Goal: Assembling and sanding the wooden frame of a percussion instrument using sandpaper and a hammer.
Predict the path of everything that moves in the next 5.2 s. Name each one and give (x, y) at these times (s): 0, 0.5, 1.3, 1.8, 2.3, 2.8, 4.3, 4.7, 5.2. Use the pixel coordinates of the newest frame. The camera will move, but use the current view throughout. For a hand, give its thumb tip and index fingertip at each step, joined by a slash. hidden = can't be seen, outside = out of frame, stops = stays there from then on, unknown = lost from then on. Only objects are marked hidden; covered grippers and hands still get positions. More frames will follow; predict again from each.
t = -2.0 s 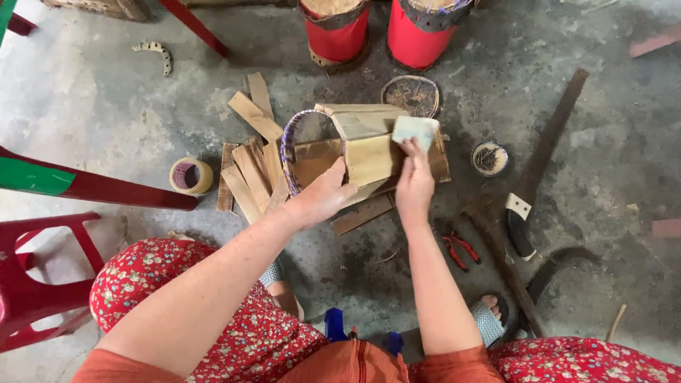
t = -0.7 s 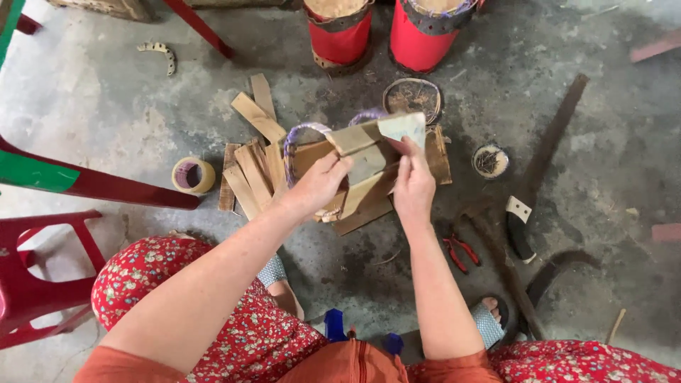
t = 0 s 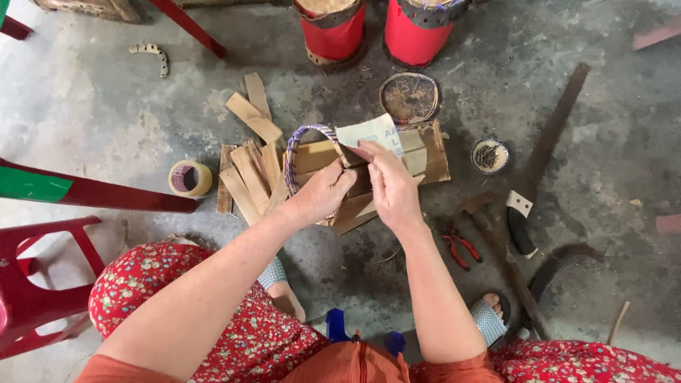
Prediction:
wooden slatted drum frame: (356, 172) (354, 175) (354, 171) (357, 165) (357, 164) (356, 158) (353, 169) (356, 154) (356, 156)
piece of sandpaper: (370, 138) (424, 137) (398, 141) (427, 136) (378, 137) (420, 135) (389, 139) (398, 133) (424, 143)
left hand: (359, 174)/(356, 178) (359, 176)/(359, 177) (348, 156)/(345, 156) (331, 133)/(330, 141) (320, 134)/(327, 145) (343, 150)/(324, 126) (344, 138)/(323, 125) (362, 178)/(350, 145) (349, 177)/(341, 146)
right hand: (375, 160)/(365, 151) (416, 152)/(412, 142) (389, 156)/(383, 143) (412, 152)/(408, 142) (370, 164)/(361, 147) (399, 155)/(408, 144) (381, 162)/(373, 142) (390, 158)/(387, 143) (402, 160)/(393, 139)

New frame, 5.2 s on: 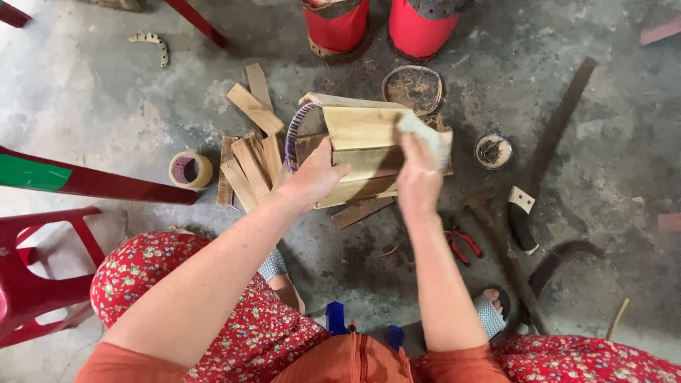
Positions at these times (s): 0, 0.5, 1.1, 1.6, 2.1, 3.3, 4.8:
piece of sandpaper: (426, 136) (367, 137) (427, 125) (368, 135) (394, 135) (412, 141) (395, 138)
left hand: (350, 170)/(341, 139) (356, 172)/(346, 139) (349, 166)/(343, 145) (345, 145)/(343, 131) (337, 139)/(335, 132) (357, 164)/(326, 144) (334, 129)/(334, 132)
right hand: (403, 153)/(394, 132) (363, 160)/(351, 141) (424, 152)/(417, 139) (373, 159)/(367, 140) (394, 160)/(381, 143) (401, 159)/(397, 140) (386, 158)/(375, 134)

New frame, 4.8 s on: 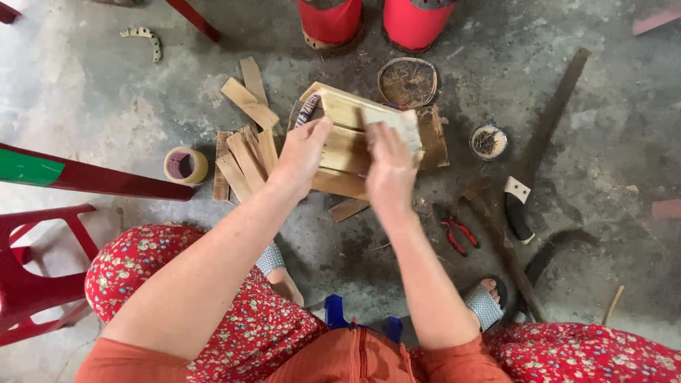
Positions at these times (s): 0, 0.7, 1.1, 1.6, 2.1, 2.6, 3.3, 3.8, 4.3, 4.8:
wooden slatted drum frame: (353, 140) (352, 143) (347, 146) (354, 140) (351, 139) (345, 143) (347, 139) (341, 144) stops
piece of sandpaper: (392, 128) (417, 127) (399, 108) (414, 124) (364, 136) (414, 128) (365, 131) (402, 121) (408, 125) (359, 141)
left hand: (329, 119)/(329, 123) (315, 121)/(317, 124) (331, 125)/(337, 132) (334, 127)/(329, 121) (322, 114)/(321, 120) (323, 118)/(323, 123) (319, 116)/(319, 110) (310, 116)/(308, 111) (302, 117)/(302, 108) (301, 116)/(296, 111)
right hand: (383, 149)/(371, 124) (397, 141)/(387, 121) (399, 137)/(394, 119) (407, 127)/(393, 119) (359, 155)/(341, 141) (400, 136)/(387, 125) (363, 151)/(349, 131) (393, 147)/(382, 131) (408, 149)/(400, 133) (359, 163)/(347, 141)

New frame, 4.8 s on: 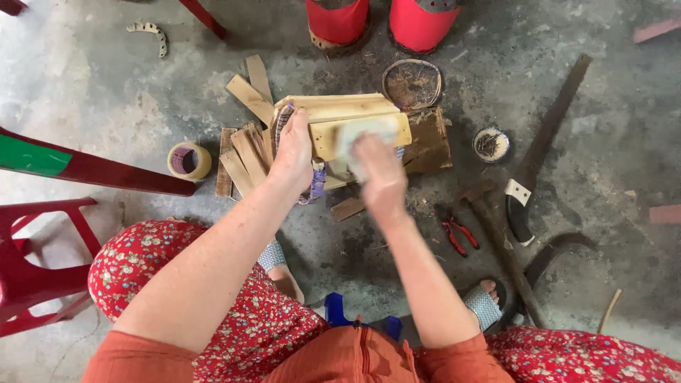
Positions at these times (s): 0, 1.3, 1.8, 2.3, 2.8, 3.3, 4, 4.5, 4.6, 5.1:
wooden slatted drum frame: (343, 141) (349, 144) (344, 149) (343, 146) (351, 162) (333, 153) (334, 154) (339, 162) (338, 166) (337, 155)
piece of sandpaper: (365, 140) (403, 114) (397, 115) (411, 122) (416, 116) (374, 127) (390, 119) (398, 123) (395, 128) (338, 133)
left hand: (309, 112)/(303, 108) (370, 159)/(362, 128) (364, 166)/(359, 138) (342, 165)/(342, 136) (345, 160)/(340, 140) (335, 184)/(339, 154) (339, 197)/(336, 165) (324, 161)/(320, 143) (333, 170)/(328, 143) (340, 193)/(337, 153)
right hand: (364, 162)/(353, 139) (403, 143)/(390, 124) (398, 136)/(382, 120) (406, 144)/(396, 124) (418, 144)/(405, 122) (371, 149)/(356, 131) (387, 147)/(375, 121) (396, 145)/(384, 128) (394, 146)/(382, 131) (352, 152)/(333, 142)

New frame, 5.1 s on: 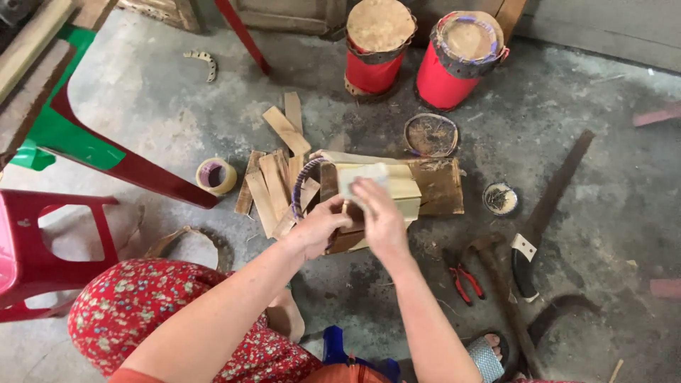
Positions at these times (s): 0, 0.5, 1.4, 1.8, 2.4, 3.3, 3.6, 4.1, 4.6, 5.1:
wooden slatted drum frame: (356, 199) (375, 183) (367, 192) (362, 195) (367, 199) (367, 207) (371, 200) (374, 203) (369, 200) (377, 202)
piece of sandpaper: (363, 180) (445, 168) (396, 174) (383, 178) (354, 185) (421, 173) (439, 175) (375, 184) (406, 169) (462, 172)
left hand: (354, 234)/(356, 197) (355, 232)/(370, 196) (350, 234)/(356, 207) (333, 181)/(318, 179) (345, 215)/(342, 182) (354, 224)/(352, 189) (356, 236)/(368, 191) (358, 239)/(373, 199) (359, 235)/(370, 196) (361, 228)/(370, 192)
right hand: (372, 198)/(357, 187) (440, 187)/(435, 168) (398, 193)/(386, 175) (389, 195)/(379, 178) (372, 205)/(345, 185) (420, 193)/(409, 177) (431, 194)/(423, 172) (383, 195)/(368, 182) (399, 184)/(391, 172) (456, 193)/(454, 172)

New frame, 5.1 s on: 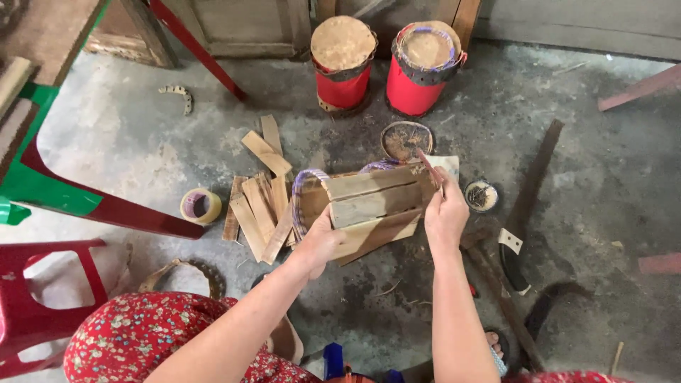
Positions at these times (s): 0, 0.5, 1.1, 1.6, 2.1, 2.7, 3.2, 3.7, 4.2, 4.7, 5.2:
wooden slatted drum frame: (360, 210) (359, 212) (360, 210) (352, 209) (357, 205) (344, 204) (339, 201) (356, 198) (348, 204) (340, 209) (349, 195)
piece of sandpaper: (439, 170) (404, 178) (378, 186) (399, 176) (394, 175) (430, 168) (391, 181) (443, 172) (348, 193) (400, 184) (384, 187)
left hand: (346, 237)/(352, 199) (344, 231)/(341, 192) (340, 222)/(335, 187) (337, 210)/(324, 177) (360, 240)/(341, 212) (342, 224)/(337, 199) (334, 215)/(323, 183) (332, 200)/(317, 180) (322, 196)/(317, 185) (320, 229)/(291, 204) (322, 209)/(305, 196)
right hand: (437, 192)/(432, 171) (394, 194)/(381, 180) (382, 203)/(368, 185) (395, 201)/(386, 181) (377, 191)/(372, 177) (432, 186)/(434, 177) (375, 195)/(367, 183) (439, 190)/(437, 175) (347, 215)/(340, 196) (404, 200)/(403, 192) (375, 199)/(364, 189)

